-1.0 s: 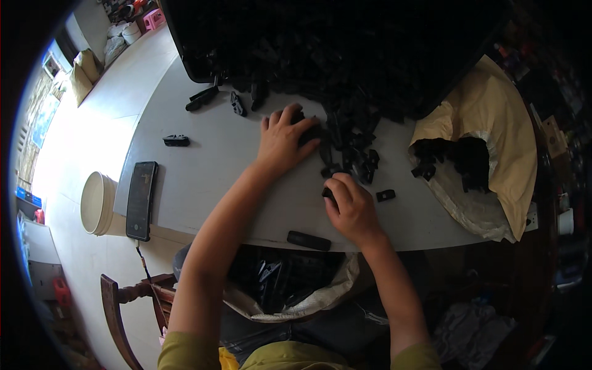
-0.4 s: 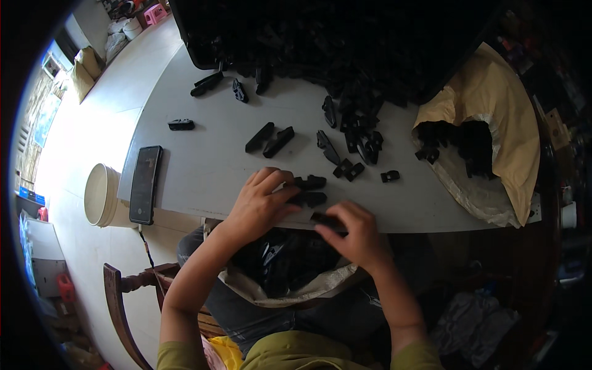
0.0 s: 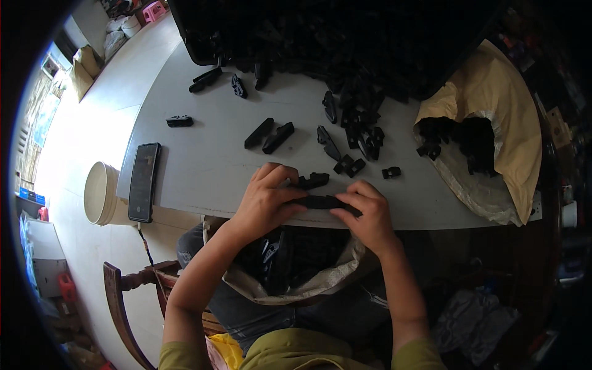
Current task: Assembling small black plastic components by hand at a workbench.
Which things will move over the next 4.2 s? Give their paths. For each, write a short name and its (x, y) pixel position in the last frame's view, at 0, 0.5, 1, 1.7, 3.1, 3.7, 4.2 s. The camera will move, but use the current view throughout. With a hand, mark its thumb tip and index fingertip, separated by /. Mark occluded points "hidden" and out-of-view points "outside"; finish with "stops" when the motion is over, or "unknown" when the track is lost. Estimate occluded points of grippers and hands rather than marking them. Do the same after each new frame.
long black plastic part: (310, 181) (310, 181) (312, 181) (311, 204) hidden hidden hidden
long black plastic part: (278, 138) (278, 138) (278, 138) (278, 138) (306, 198) hidden hidden
long black plastic part: (259, 133) (259, 133) (259, 133) (259, 133) (259, 133) (258, 132) (303, 172)
small black plastic clip: (346, 205) (327, 200) hidden hidden hidden hidden hidden
small black plastic clip: (355, 167) (355, 167) (353, 172) (345, 206) hidden hidden hidden
small black plastic clip: (343, 164) (343, 164) (343, 164) (343, 164) (343, 204) hidden hidden
small black plastic clip: (391, 172) (391, 172) (391, 172) (391, 172) (391, 172) (383, 174) (366, 177)
left hand: (299, 212)/(305, 194) (298, 208)/(304, 190) (302, 205)/(301, 186) (303, 211)/(306, 197) (296, 207)/(300, 191) (250, 135)/(246, 128) (292, 184)/(298, 162)
right hand: (334, 212)/(339, 195) (314, 209)/(316, 192) (349, 176)/(348, 164) (336, 216)/(333, 194) (333, 211)/(333, 192) (388, 178)/(383, 164) (359, 183)/(355, 175)

